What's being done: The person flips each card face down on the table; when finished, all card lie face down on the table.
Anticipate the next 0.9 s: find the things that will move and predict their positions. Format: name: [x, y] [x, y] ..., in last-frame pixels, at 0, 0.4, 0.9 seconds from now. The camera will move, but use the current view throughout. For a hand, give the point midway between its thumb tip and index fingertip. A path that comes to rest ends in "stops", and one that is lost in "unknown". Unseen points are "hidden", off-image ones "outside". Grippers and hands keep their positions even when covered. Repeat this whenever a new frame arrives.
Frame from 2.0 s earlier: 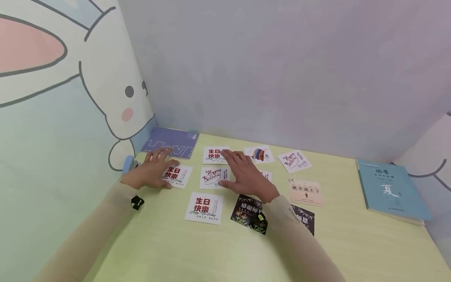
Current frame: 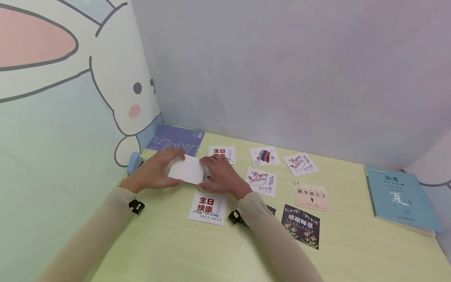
right hand: [198, 174] [193, 180] [206, 163]

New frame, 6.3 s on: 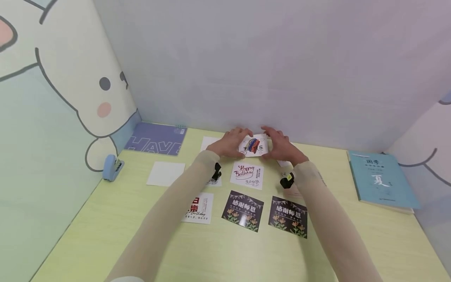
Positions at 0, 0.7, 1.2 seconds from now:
left hand: [250, 147] [263, 144] [262, 137]

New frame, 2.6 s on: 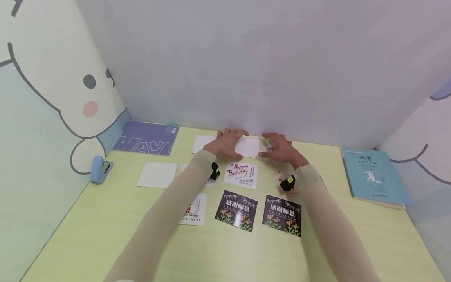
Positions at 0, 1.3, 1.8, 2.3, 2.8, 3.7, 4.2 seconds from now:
white Happy Birthday card: hidden [286, 152] [288, 152] [291, 144] [289, 139] [283, 148] [283, 152]
left hand: [246, 147] [283, 153] [287, 153] [296, 146] [295, 138] [280, 149] [278, 151]
right hand: [262, 144] [294, 153] [298, 152] [301, 143] [290, 149] [295, 152] [296, 154]

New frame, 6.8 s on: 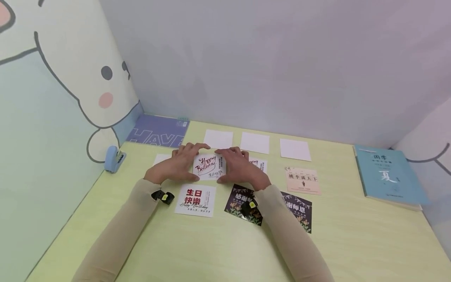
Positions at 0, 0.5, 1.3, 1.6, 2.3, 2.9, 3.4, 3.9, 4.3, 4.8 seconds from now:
white Happy Birthday card: [209, 166] [209, 163] [210, 149] [209, 145] [207, 165] stops
left hand: [202, 164] [205, 163] [213, 149] [207, 146] [203, 163] [203, 166] [218, 165] [247, 165] stops
right hand: [216, 167] [217, 162] [218, 148] [215, 157] [217, 169] [216, 170] [236, 164] [260, 169] stops

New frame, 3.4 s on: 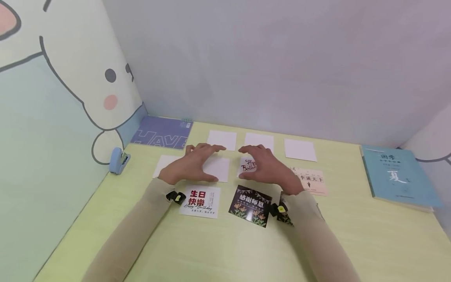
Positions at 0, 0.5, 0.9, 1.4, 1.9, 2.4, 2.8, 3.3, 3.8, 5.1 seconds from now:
white Happy Birthday card: [253, 168] [256, 168] [256, 169] [255, 168] [257, 164] [259, 161] [259, 160] [259, 157] [262, 158] [258, 168]
left hand: [222, 165] [250, 166] [250, 169] [251, 168] [255, 168] [262, 164] [264, 164] [256, 161] [257, 159] [276, 170]
right hand: [240, 165] [264, 170] [266, 171] [266, 170] [268, 164] [269, 161] [270, 157] [267, 160] [268, 162] [288, 170]

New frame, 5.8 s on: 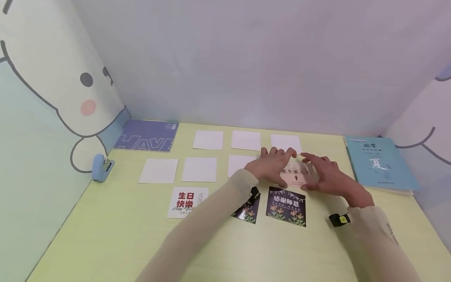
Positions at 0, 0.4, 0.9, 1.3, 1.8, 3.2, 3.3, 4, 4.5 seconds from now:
pale pink card with Chinese text: [295, 174] [296, 172] [297, 170] [301, 168] [294, 156] [291, 169] stops
left hand: [295, 173] [293, 173] [293, 173] [303, 171] [306, 157] [291, 166] [290, 167] [287, 169] [250, 168]
right hand: [303, 173] [305, 173] [309, 167] [310, 164] [312, 159] [301, 167] [300, 168] [296, 170] [263, 172]

